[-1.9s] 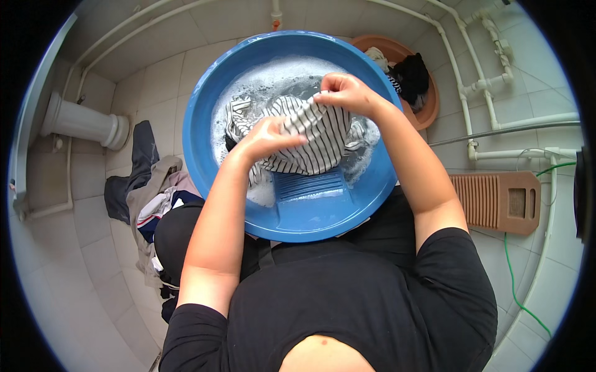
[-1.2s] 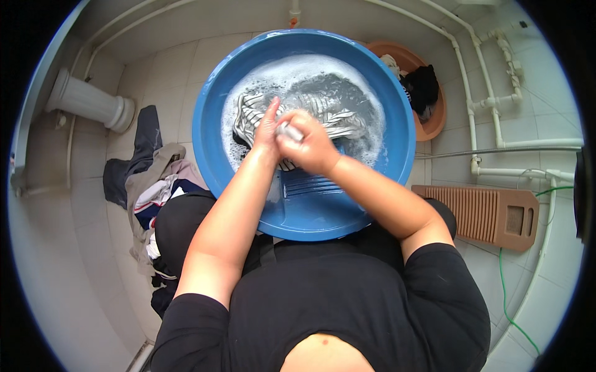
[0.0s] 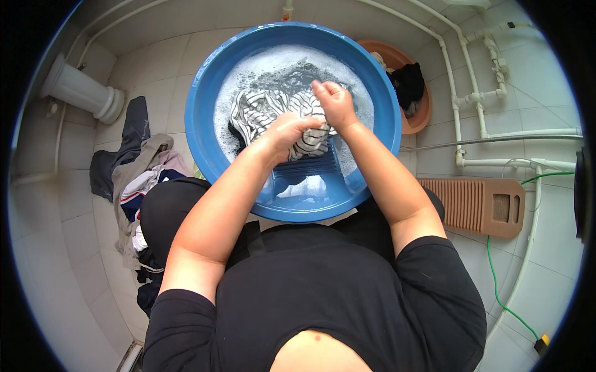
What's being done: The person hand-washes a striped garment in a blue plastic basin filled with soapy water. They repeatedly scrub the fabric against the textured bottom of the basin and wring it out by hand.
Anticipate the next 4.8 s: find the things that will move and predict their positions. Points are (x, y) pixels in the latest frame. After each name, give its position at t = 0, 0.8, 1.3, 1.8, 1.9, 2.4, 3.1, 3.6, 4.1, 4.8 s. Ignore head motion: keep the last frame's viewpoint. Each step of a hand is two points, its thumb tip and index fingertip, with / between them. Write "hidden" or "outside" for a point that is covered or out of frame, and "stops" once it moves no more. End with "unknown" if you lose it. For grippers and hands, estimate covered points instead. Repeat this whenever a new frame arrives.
black and white striped garment: (284, 119) (288, 115) (282, 105) (291, 122) (294, 122) (293, 134) (295, 137) (283, 133) (271, 134) (286, 145)
left hand: (320, 121)/(325, 123) (280, 105)/(260, 93) (260, 93)/(272, 104) (298, 113)/(301, 117) (314, 146)/(301, 149) (247, 95)/(243, 94) (280, 115)/(287, 89) (253, 86)/(266, 89) (253, 90)/(271, 95) (275, 96)/(286, 99)
right hand: (315, 85)/(313, 96) (317, 107)/(329, 100) (250, 145)/(258, 138) (335, 106)/(339, 112) (338, 116)/(342, 114) (331, 114)/(340, 112) (320, 114)/(319, 105) (310, 104)/(322, 92) (252, 143)/(255, 120) (296, 81)/(302, 86)

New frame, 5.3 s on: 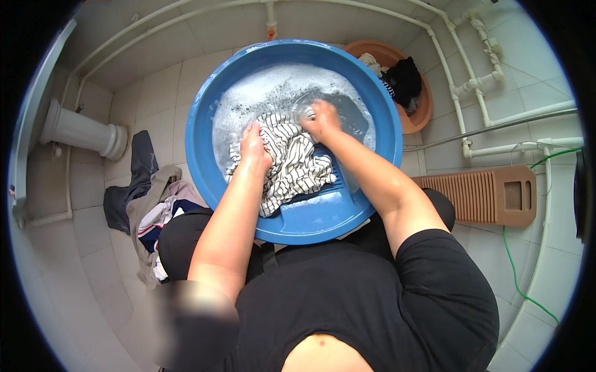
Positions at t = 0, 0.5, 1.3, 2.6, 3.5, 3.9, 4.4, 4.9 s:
black and white striped garment: (289, 160) (286, 170) (289, 163) (290, 155) (285, 174) (285, 169) (290, 160) (287, 171)
left hand: (255, 122)/(260, 119) (267, 120)/(283, 118) (262, 123)/(267, 125) (253, 119)/(272, 115) (264, 116)/(279, 115) (261, 120)/(276, 118) (258, 117)/(273, 116) (263, 120)/(278, 119)
right hand: (301, 117)/(313, 103) (277, 116)/(281, 120) (301, 122)/(317, 104) (322, 91)/(331, 94) (269, 119)/(275, 124) (274, 107)/(281, 113) (294, 122)/(301, 105) (270, 124)/(277, 119)

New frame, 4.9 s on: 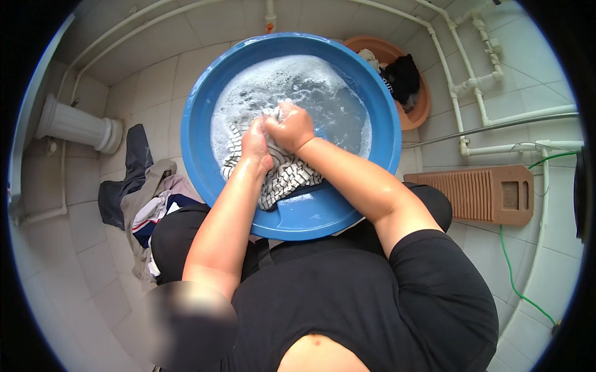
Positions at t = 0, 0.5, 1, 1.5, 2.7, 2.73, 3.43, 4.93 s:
black and white striped garment: (284, 166) (287, 152) (268, 172) (274, 163) (311, 145) (310, 142) (288, 136) (288, 135)
left hand: (260, 113)/(276, 112) (251, 110)/(271, 109) (245, 115)/(265, 116) (253, 119)/(265, 126) (290, 144)/(268, 106) (289, 147)/(272, 106) (253, 104)/(271, 105) (255, 110)/(258, 108)
right hand: (268, 118)/(275, 113) (295, 106)/(310, 95) (251, 151)/(251, 134) (248, 147)/(253, 141) (325, 112)/(309, 113) (322, 119)/(306, 120) (307, 117)/(316, 106) (313, 117)/(322, 115)

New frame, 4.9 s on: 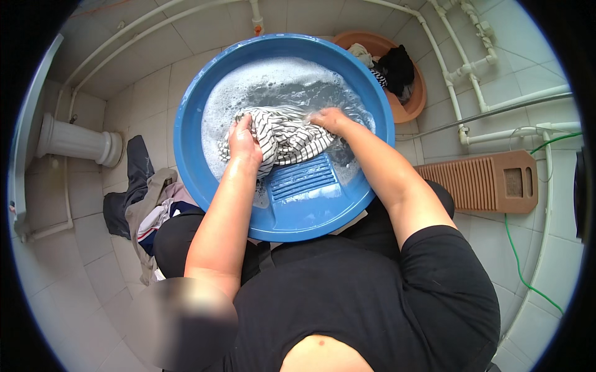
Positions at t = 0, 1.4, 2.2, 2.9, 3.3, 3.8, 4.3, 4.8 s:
black and white striped garment: (284, 136) (283, 136) (270, 145) (278, 132) (257, 137) (289, 134) (290, 122) (283, 136)
left hand: (249, 113)/(252, 110) (257, 114)/(247, 108) (266, 117)/(272, 117) (260, 117)/(248, 109) (251, 114)/(263, 116) (286, 118)/(279, 114) (262, 136)/(243, 127) (291, 140)/(294, 119)
right hand: (308, 116)/(318, 113) (303, 116)/(314, 111) (274, 116)/(282, 116) (303, 111)/(316, 104) (254, 162)/(256, 148) (317, 97)/(326, 99) (334, 116)/(335, 107) (307, 120)/(304, 109)

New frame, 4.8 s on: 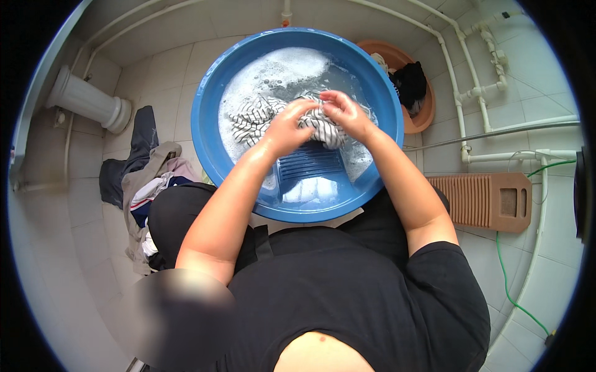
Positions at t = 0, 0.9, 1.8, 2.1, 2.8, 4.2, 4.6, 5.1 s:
black and white striped garment: (298, 121) (291, 126) (314, 130) (317, 136) (338, 121) (332, 125) (318, 129) (320, 128)
left hand: (305, 125)/(312, 106) (325, 166)/(322, 153) (273, 132)/(269, 125) (283, 148)/(276, 144) (286, 148)/(281, 138) (286, 119)/(299, 122) (292, 116)/(303, 118) (325, 133)/(324, 136)
right hand: (324, 110)/(321, 100) (321, 109)/(319, 99) (351, 130)/(357, 130) (335, 131)/(342, 129) (373, 91)/(369, 89) (283, 135)/(296, 141) (296, 110)/(299, 126) (341, 78)/(336, 96)

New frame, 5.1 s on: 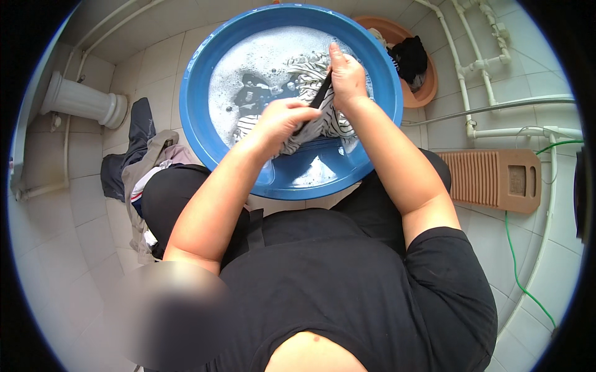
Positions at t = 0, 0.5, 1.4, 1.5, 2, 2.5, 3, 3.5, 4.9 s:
black and white striped garment: (309, 100) (300, 93) (313, 96) (306, 99) (310, 94) (310, 99) (274, 97) (277, 102) (297, 103)
left hand: (314, 105)/(314, 108) (249, 81)/(265, 76) (269, 97)/(286, 98) (273, 91)/(287, 92) (257, 85)/(267, 90) (268, 109)/(285, 104) (216, 90)/(230, 86) (234, 90)/(231, 92) (267, 83)/(275, 87)
right hand: (329, 48)/(325, 67) (287, 114)/(283, 93) (260, 120)/(271, 121) (276, 89)/(284, 89) (270, 128)/(264, 107) (262, 126)/(273, 128) (264, 60)/(266, 59) (280, 76)/(284, 62) (270, 83)/(275, 88)

